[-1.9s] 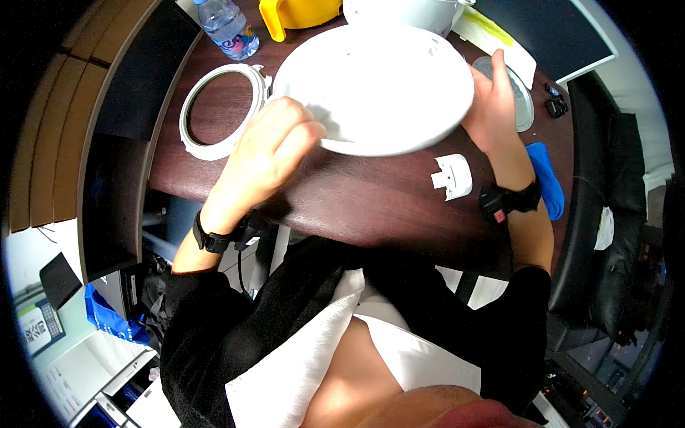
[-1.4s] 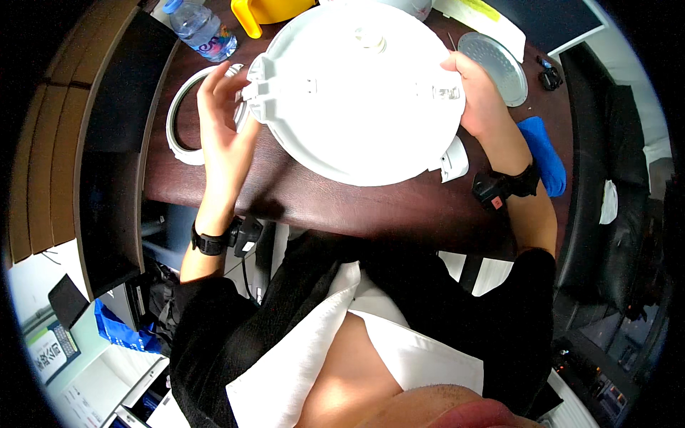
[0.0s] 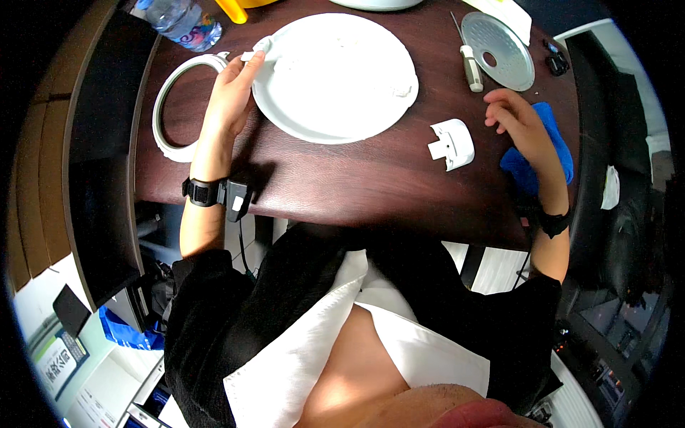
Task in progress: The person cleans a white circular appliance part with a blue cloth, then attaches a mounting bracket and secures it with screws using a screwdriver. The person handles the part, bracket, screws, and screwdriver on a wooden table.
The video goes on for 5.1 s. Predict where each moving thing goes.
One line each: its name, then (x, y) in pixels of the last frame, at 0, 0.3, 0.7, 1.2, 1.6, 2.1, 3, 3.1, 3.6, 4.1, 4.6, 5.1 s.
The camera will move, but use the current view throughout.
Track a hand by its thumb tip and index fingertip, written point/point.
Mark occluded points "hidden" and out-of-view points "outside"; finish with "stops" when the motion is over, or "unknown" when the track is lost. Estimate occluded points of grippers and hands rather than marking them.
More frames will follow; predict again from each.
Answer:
screwdriver with grey and white handle: (468, 53) (468, 53) (468, 53) (468, 53) (468, 53) (495, 49) (503, 69) (503, 69) (494, 71) (487, 67) (507, 70) (483, 105)
small metal screw: hidden hidden hidden hidden hidden hidden outside outside outside outside outside (405, 61)
left hand: (262, 54)/(266, 56) (256, 61)/(250, 59) (243, 56)/(244, 39) (246, 46)/(246, 41) (255, 21)/(271, 18) outside outside outside outside outside (295, 37)/(269, 16) (281, 77)/(285, 66)
right hand: (493, 106)/(485, 100) (476, 130)/(472, 127) (475, 132)/(472, 130) (503, 112)/(499, 114) (477, 65)/(489, 72) (495, 57)/(493, 68) (494, 88)/(496, 69) (493, 89)/(496, 69) (486, 90)/(491, 71) (477, 84)/(482, 66) (504, 83)/(502, 76) (485, 115)/(491, 110)

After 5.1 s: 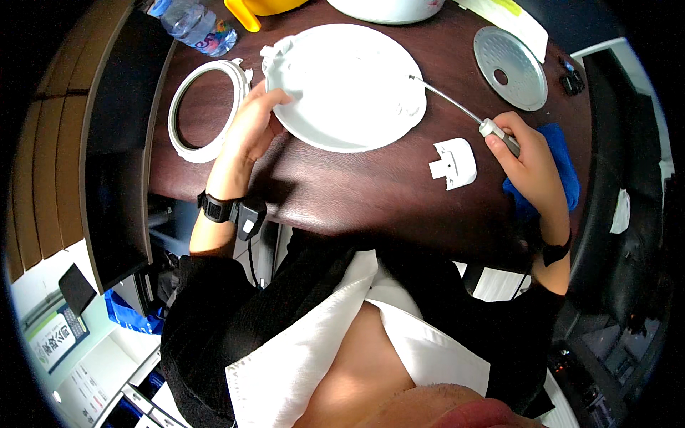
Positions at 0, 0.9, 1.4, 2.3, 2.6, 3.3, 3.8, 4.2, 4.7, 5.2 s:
white round cooker lid: (346, 88) (379, 77) (374, 76) (371, 74) (369, 76) (362, 79) (362, 79) (362, 79) (362, 79) (370, 81)
screwdriver with grey and white handle: (486, 126) (475, 144) (474, 142) (472, 142) (471, 136) (465, 121) (467, 126) (465, 125) (462, 125) hidden
small metal screw: (411, 77) (405, 110) (402, 105) (403, 102) (396, 92) (378, 75) (383, 93) (384, 91) (408, 89) (412, 103)
left hand: (289, 89)/(295, 76) (331, 31)/(346, 19) (315, 32)/(330, 24) (314, 41)/(331, 32) (318, 39)/(310, 26) (374, 81)/(377, 77) (382, 99)/(371, 92) (389, 102)/(377, 90) (308, 27)/(279, 18) (326, 35)/(351, 31)
right hand: (489, 137)/(496, 132) (478, 154)/(488, 144) (480, 151)/(484, 143) (473, 151)/(483, 143) (473, 146)/(481, 136) (467, 130)/(473, 122) (476, 120)/(487, 114) (382, 96)/(396, 98) (410, 90)/(418, 90) (413, 102)/(417, 103)

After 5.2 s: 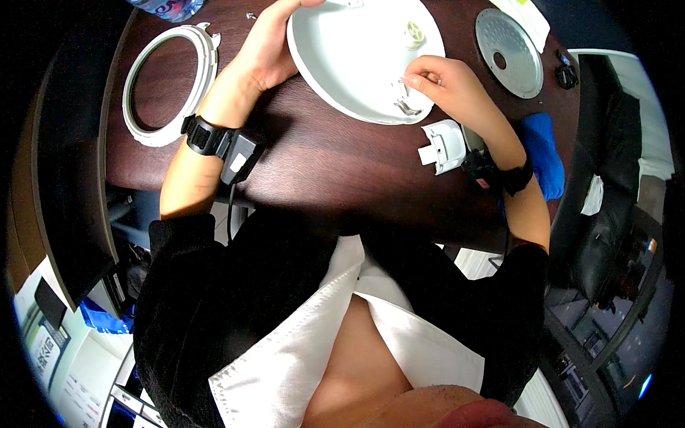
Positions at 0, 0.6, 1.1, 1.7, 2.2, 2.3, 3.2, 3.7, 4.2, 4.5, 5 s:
small metal screw: (254, 16) (254, 16) hidden hidden hidden hidden hidden hidden hidden hidden (354, 19)
left hand: outside (317, 6)/outside (315, 5)/outside (319, 5)/(348, 4) (319, 5)/(347, 5) (320, 6)/(348, 6) (321, 6)/(355, 2) outside/(297, 4) (255, 13)/(256, 11) outside (342, 13)/(357, 14)
right hand: (405, 79)/(408, 80) (402, 90)/(406, 86) (411, 93)/(413, 84) (410, 90)/(417, 84) (407, 88)/(415, 83) (410, 87)/(416, 82) (411, 90)/(418, 85) (418, 84)/(425, 83) (420, 88)/(430, 87) (421, 79)/(428, 78) (369, 47)/(367, 20)

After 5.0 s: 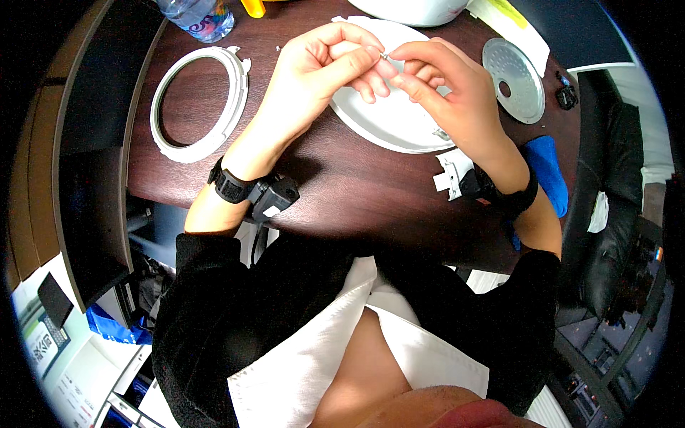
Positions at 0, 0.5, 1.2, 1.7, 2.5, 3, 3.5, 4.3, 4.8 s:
white round cooker lid: (398, 91) (398, 91) (395, 94) (396, 97) (396, 100) (398, 100) (397, 102) (402, 112) (403, 127)
small metal screw: (384, 57) (414, 60) (427, 123) (428, 124) (429, 123) (431, 121) (428, 123) (423, 135) (428, 129)
left hand: (374, 51)/(386, 52) (378, 56)/(377, 38) (359, 43)/(374, 44) (359, 42)/(376, 45) (358, 39)/(378, 43) (357, 39)/(377, 44) (357, 42)/(377, 42) (350, 83)/(375, 36) (351, 86)/(379, 29)
right hand: (395, 82)/(394, 58) (413, 67)/(414, 62) (430, 122)/(437, 121) (431, 123)/(437, 121) (431, 121)/(437, 121) (433, 121)/(437, 118) (432, 125)/(436, 118) (424, 136)/(439, 139) (428, 129)/(441, 133)

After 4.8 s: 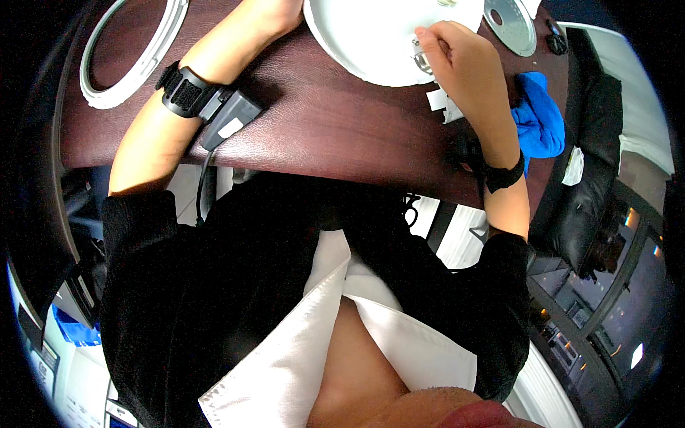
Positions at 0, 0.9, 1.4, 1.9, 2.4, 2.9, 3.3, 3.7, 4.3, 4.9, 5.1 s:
white round cooker lid: (392, 15) outside outside outside outside outside outside outside stops
small metal screw: (415, 33) (407, 19) (402, 15) (407, 16) (403, 13) (405, 16) (403, 14) (415, 16) hidden hidden hidden
right hand: (418, 32)/(431, 41) (412, 23)/(421, 21) (407, 15)/(419, 23) (412, 21)/(418, 17) (405, 12)/(419, 17) (406, 17)/(419, 18) (403, 11)/(417, 17) (412, 19)/(431, 22) (403, 18)/(428, 21) (432, 1)/(465, 16) (438, 8)/(471, 25)

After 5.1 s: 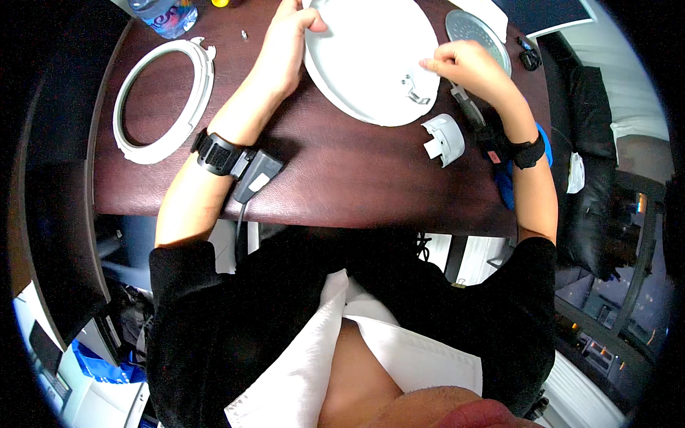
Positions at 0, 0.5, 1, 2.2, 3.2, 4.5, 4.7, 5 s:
small metal screw: (244, 34) (244, 34) hidden (344, 11) (357, 13) stops
left hand: (318, 14)/(329, 3) (247, 13)/(237, 14) (227, 36)/(221, 28) (337, 14)/(342, 12) (312, 23)/(327, 8) (328, 25)/(342, 4) stops
right hand: (421, 63)/(451, 72) (427, 74)/(451, 87) (431, 77)/(453, 88) (348, 19)/(346, 14) (357, 19)/(359, 21) (367, 20)/(376, 18) stops

